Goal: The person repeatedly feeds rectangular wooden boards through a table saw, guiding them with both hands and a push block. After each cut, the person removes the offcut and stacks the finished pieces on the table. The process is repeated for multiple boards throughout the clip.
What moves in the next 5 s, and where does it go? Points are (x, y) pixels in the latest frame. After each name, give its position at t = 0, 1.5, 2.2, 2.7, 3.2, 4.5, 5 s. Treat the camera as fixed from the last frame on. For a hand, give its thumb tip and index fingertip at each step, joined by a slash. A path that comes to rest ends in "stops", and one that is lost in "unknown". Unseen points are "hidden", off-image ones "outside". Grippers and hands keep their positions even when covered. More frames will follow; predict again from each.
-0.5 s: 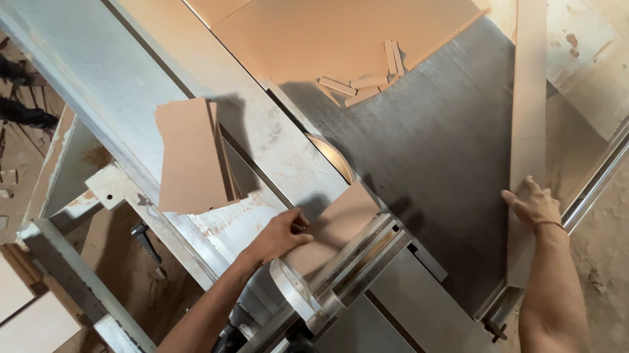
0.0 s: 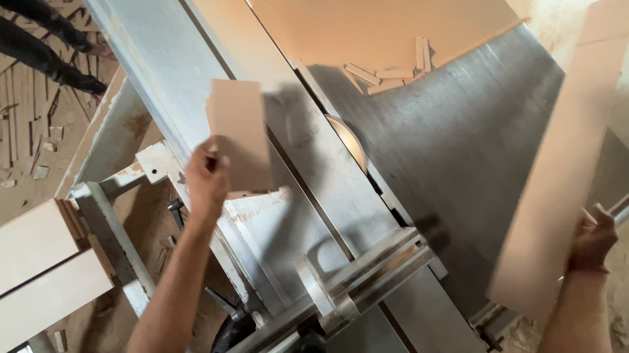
long wooden board strip: (562, 162) (456, 151) (515, 138) (525, 167) (519, 180) (428, 173) (456, 141)
short rectangular wooden piece: hidden hidden (350, 228) (338, 186) (232, 139) stops
sliding saw carriage with metal fence: (371, 275) (381, 263) (377, 268) (367, 272) (367, 272) (373, 263) (369, 265)
left hand: (228, 160)/(222, 144) (326, 237)/(328, 224) (331, 237)/(327, 225) (303, 200)/(304, 183) (257, 164)/(245, 147) (321, 234)/(323, 226) (321, 236)/(321, 226)
right hand: (558, 208)/(561, 206) (452, 166)/(472, 138) (486, 169)/(500, 161) (520, 191)/(532, 187) (513, 197)/(508, 204) (443, 172)/(465, 146) (440, 168)/(465, 140)

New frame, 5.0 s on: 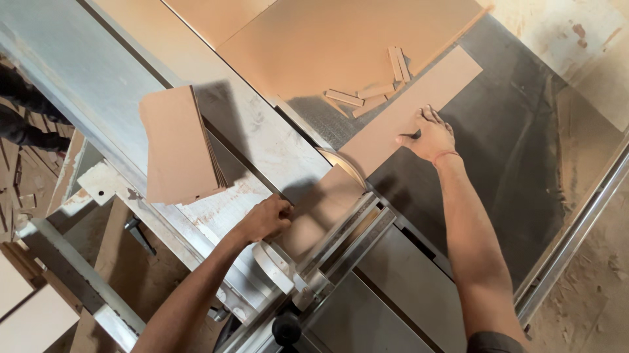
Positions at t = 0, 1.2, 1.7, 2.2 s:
long wooden board strip: (409, 113) (474, 139) (361, 165) (353, 178)
short rectangular wooden piece: (318, 211) (182, 138) stops
left hand: (286, 224)/(287, 214) (159, 152)/(146, 140) (317, 186)/(319, 178) (297, 215)/(294, 209)
right hand: (398, 141)/(419, 110) (481, 142)/(481, 152) (417, 164)/(411, 174) (409, 135)/(417, 110)

